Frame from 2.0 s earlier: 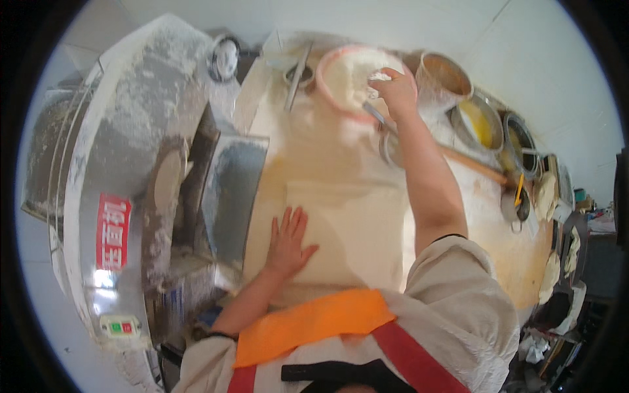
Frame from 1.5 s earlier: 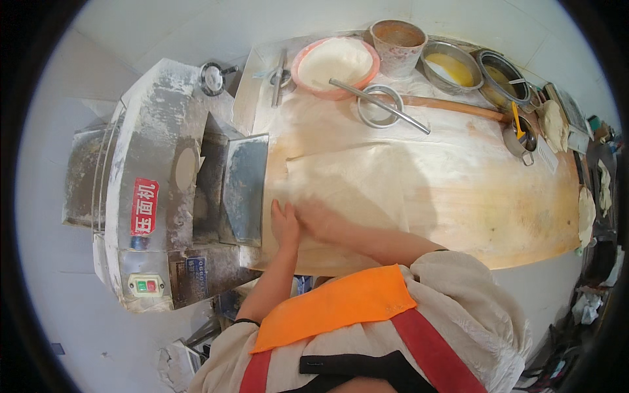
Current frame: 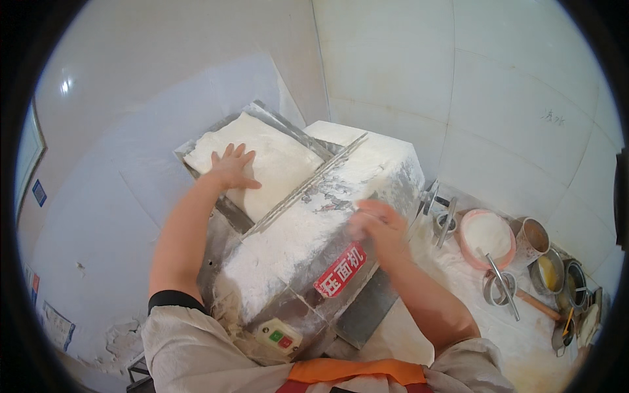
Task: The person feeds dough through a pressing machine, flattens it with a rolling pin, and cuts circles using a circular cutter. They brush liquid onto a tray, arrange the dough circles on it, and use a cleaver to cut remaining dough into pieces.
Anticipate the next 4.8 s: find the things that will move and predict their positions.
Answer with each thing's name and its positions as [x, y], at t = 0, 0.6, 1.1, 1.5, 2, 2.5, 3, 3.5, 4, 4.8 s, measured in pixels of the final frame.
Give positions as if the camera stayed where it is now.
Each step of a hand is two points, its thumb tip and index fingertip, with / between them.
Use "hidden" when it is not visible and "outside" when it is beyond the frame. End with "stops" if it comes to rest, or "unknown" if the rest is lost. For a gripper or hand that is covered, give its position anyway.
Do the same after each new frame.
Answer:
large dough sheet: [258, 162] [273, 169] [276, 161] [345, 281] [344, 279] [360, 291] [388, 302] [409, 308] [426, 328] [454, 355]
left hand: [257, 186]/[251, 150] [255, 189]/[249, 152] [255, 201]/[261, 161] [248, 193]/[259, 169] [237, 173]/[238, 149] [385, 320]/[386, 290] [428, 338]/[426, 332] [474, 369]/[481, 366] [333, 301]/[342, 293] [398, 356]/[397, 354]
right hand: [362, 217]/[357, 205] [395, 310]/[393, 306] [381, 279]/[378, 277] [355, 265]/[352, 265] [370, 283]/[379, 280] [401, 311]/[407, 304] [450, 329]/[446, 320] [435, 321]/[432, 314] [486, 323]/[487, 316] [531, 369]/[537, 360]

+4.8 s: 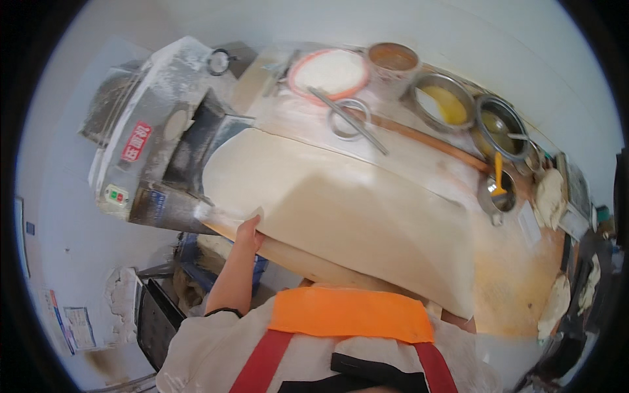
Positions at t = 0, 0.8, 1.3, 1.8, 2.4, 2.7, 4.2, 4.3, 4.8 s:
large dough sheet: [339, 211] [359, 230] stops
circular metal cutter with bar handle: [349, 119] [349, 119] [349, 119] [349, 119] [349, 119] [349, 119] [455, 266] [473, 269] [489, 242]
long wooden rolling pin: [423, 138] [423, 138] [433, 143] [470, 171] [325, 197] [353, 207] [430, 145] stops
left hand: [257, 215]/[263, 214] [120, 196]/[113, 204] [114, 203]/[114, 216] [145, 203]/[123, 208] [322, 172]/[319, 145] [325, 132]/[321, 109] [432, 265]/[430, 260] [461, 259]/[456, 254] [479, 242]/[475, 238]
right hand: [455, 234]/[464, 223] [434, 187]/[444, 175] [438, 154]/[442, 142] [492, 211]/[497, 197] [340, 231]/[343, 206] [365, 222]/[366, 210] [498, 251]/[505, 237] [490, 271]/[499, 249] [506, 247]/[507, 226]

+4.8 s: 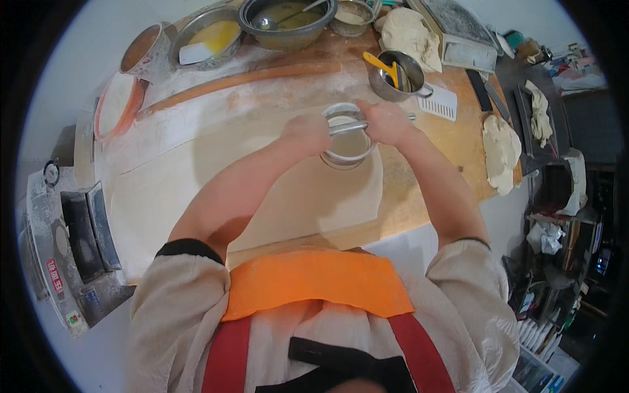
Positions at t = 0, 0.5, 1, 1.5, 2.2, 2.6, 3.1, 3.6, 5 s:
large dough sheet: [260, 187] [260, 187] [260, 187] [260, 187] [260, 187] [260, 187] [260, 187] [260, 187] [453, 149]
circular metal cutter with bar handle: [345, 133] [288, 132] [263, 172] [227, 222] [187, 229] [160, 173] [139, 191] [126, 224] [154, 113]
left hand: [325, 142]/[322, 140] [272, 149]/[269, 146] [240, 188]/[239, 190] [216, 220]/[217, 218] [180, 232]/[181, 231] [148, 190]/[150, 191] [133, 202]/[134, 203] [128, 241]/[126, 234] [223, 227]/[208, 210]
right hand: [374, 126]/[361, 102] [318, 124]/[304, 103] [281, 153]/[264, 133] [244, 191]/[226, 167] [194, 200]/[178, 185] [157, 156]/[142, 147] [137, 172]/[128, 166] [137, 201]/[126, 194] [380, 176]/[397, 154]

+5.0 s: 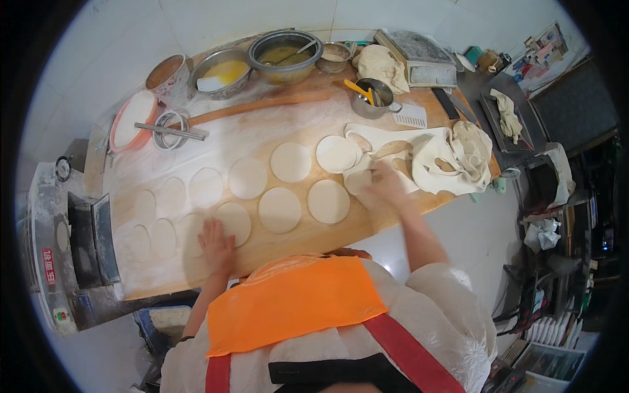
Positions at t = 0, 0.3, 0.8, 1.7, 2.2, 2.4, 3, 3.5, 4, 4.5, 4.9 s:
large dough sheet: [432, 160] [430, 160] [449, 166] stops
round dough circle: [328, 201] [328, 201] [320, 252] outside outside stops
round dough circle: [233, 223] [233, 223] [233, 223] [370, 309] outside outside stops
round dough circle: [192, 235] [192, 235] hidden hidden hidden hidden hidden [240, 289] outside outside outside
round dough circle: [280, 209] [280, 209] [280, 209] [280, 209] [280, 209] [280, 209] [280, 209] [280, 209] [310, 312] outside outside
left hand: [230, 239]/[217, 221] [226, 226]/[211, 212] [304, 221]/[308, 207] [370, 293]/[386, 281] outside outside [226, 200]/[230, 188] [239, 278]/[245, 271] [289, 164]/[291, 150] outside/[369, 387] outside
right hand: [371, 184]/[383, 165] [419, 182]/[423, 181] [326, 258]/[329, 246] outside outside outside outside [267, 329]/[289, 317] outside outside outside

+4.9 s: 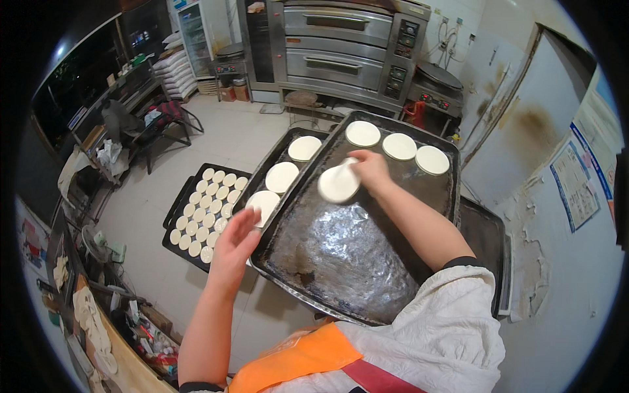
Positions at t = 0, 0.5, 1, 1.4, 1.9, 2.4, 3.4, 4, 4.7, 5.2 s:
round dough circle: [339, 183] hidden hidden hidden [339, 161] stops
round dough circle: outside outside outside [203, 374] [255, 278] [380, 175] stops
round dough circle: [143, 392] [143, 392] [143, 392] [143, 392] outside [208, 292] [422, 193] stops
round dough circle: hidden hidden hidden hidden hidden hidden outside [239, 392] [311, 194] [315, 195]
round dough circle: hidden hidden hidden hidden hidden hidden hidden outside [179, 366] [373, 218]
left hand: [251, 232]/[248, 212] [176, 376]/[168, 377] outside [151, 392]/outside outside [186, 293]/[186, 276] outside outside [166, 372]/[159, 359] [216, 339]/[209, 331]
right hand: [350, 168]/[348, 156] [331, 156]/[333, 150] [182, 336]/[171, 327] [194, 371]/[196, 365] [256, 268]/[260, 250] [354, 187]/[357, 161] [273, 285]/[261, 265] outside/[238, 388] [304, 217]/[305, 181] [385, 207]/[381, 194]

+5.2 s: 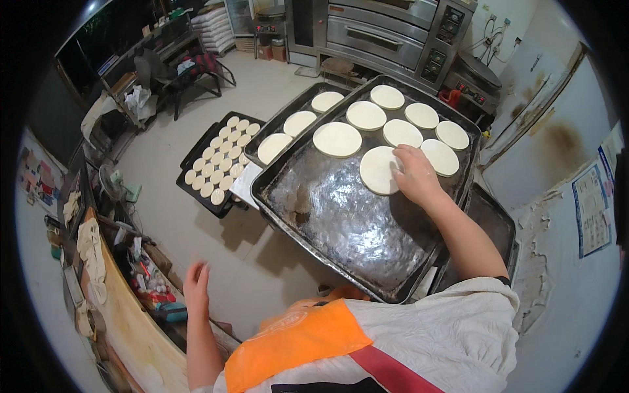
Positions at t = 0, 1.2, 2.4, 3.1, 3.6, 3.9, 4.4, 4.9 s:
round dough circle: hidden [206, 331] [418, 190] [418, 190] [418, 190] [418, 190] [417, 184] [412, 186]
round dough circle: hidden outside [293, 184] stops
round dough circle: hidden hidden hidden outside [193, 325] [263, 230] [335, 206] [335, 206]
round dough circle: [153, 375] [153, 375] [153, 375] [153, 375] [163, 371] [172, 350] [226, 253] [374, 234]
left hand: [206, 269]/[201, 262] outside [187, 288]/[182, 285] outside [166, 367]/[161, 371] [158, 371]/[157, 372] [205, 252]/[209, 230] [322, 232]/[328, 217]
right hand: [399, 167]/[397, 153] [218, 324]/[216, 320] [344, 177]/[340, 176] [181, 307]/[170, 305] [192, 325]/[188, 318] [264, 230]/[268, 202] [402, 199]/[414, 175] [456, 325]/[454, 337]

